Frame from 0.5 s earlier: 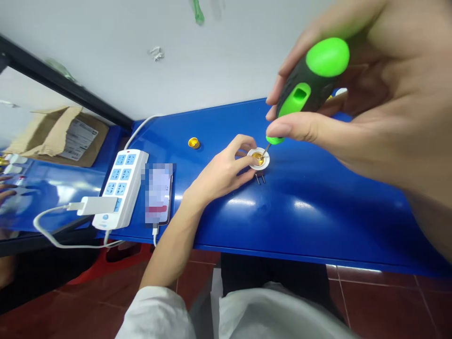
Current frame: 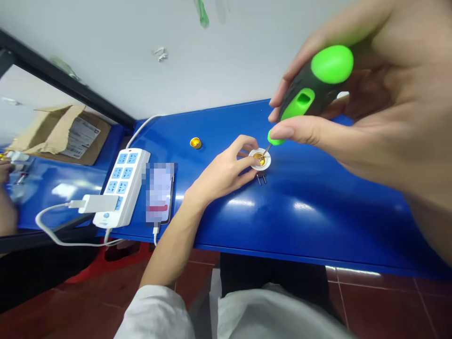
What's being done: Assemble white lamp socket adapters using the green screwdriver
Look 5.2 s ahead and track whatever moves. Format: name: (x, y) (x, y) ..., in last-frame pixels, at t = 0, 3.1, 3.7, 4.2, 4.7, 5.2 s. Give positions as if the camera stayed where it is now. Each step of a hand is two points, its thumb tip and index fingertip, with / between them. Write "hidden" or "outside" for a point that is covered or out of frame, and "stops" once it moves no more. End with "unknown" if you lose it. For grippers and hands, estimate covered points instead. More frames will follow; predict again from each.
white lamp socket adapter with brown plug: (260, 163) (248, 189) (248, 189) (248, 189) (248, 189) (251, 180)
left hand: (254, 169)/(262, 166) (255, 149)/(256, 148) (257, 152)/(259, 151) (257, 152)/(259, 152) (254, 145)/(254, 138) (250, 190)/(258, 170)

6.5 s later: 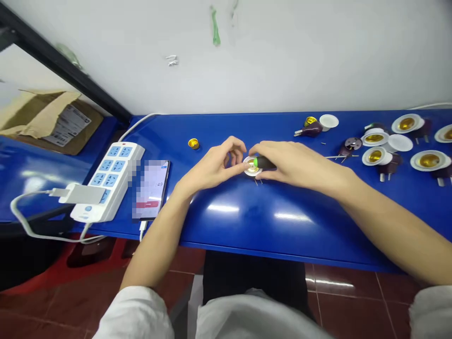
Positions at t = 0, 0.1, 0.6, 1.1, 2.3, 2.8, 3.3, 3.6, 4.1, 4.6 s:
left hand: (253, 167)/(248, 156) (253, 177)/(249, 167) (255, 177)/(253, 175) (257, 179)/(252, 174) (259, 176)/(258, 174) (258, 176)/(256, 171) (257, 174)/(255, 169) (258, 175)/(255, 171) (259, 178)/(256, 170) (260, 182)/(257, 174)

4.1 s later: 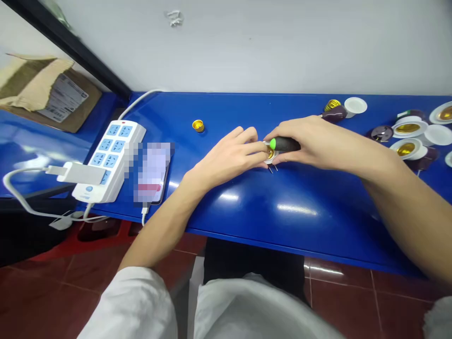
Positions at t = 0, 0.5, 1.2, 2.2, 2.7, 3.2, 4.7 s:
left hand: (268, 166)/(264, 157) (268, 170)/(266, 162) (267, 169)/(265, 162) (266, 165)/(267, 159) (268, 163)/(263, 157) (270, 163)/(265, 156) (272, 165)/(269, 148)

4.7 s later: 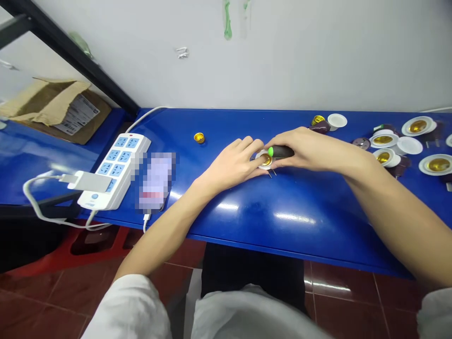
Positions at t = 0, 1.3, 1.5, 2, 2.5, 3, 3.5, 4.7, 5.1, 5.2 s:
green and black screwdriver: (282, 152) (283, 151) (283, 151) (283, 151) (283, 151) (283, 151) (283, 151) (285, 149) (291, 143) (296, 139)

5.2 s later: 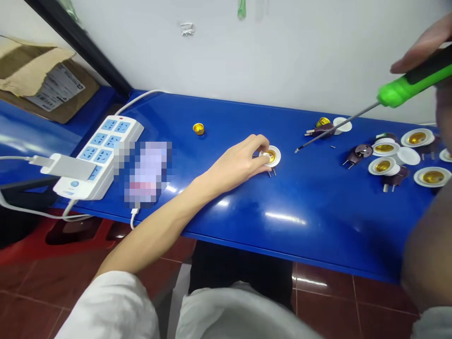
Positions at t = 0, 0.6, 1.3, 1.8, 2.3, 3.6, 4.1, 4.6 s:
green and black screwdriver: (308, 138) (361, 106) (336, 127) (335, 129) (333, 129) hidden (322, 148) (310, 152)
left hand: (271, 168)/(267, 165) (269, 167)/(271, 159) (270, 167)/(272, 159) (270, 167)/(273, 158) (270, 166)/(272, 159) (271, 167)/(272, 160) (272, 168)/(273, 163) (273, 168)/(268, 163)

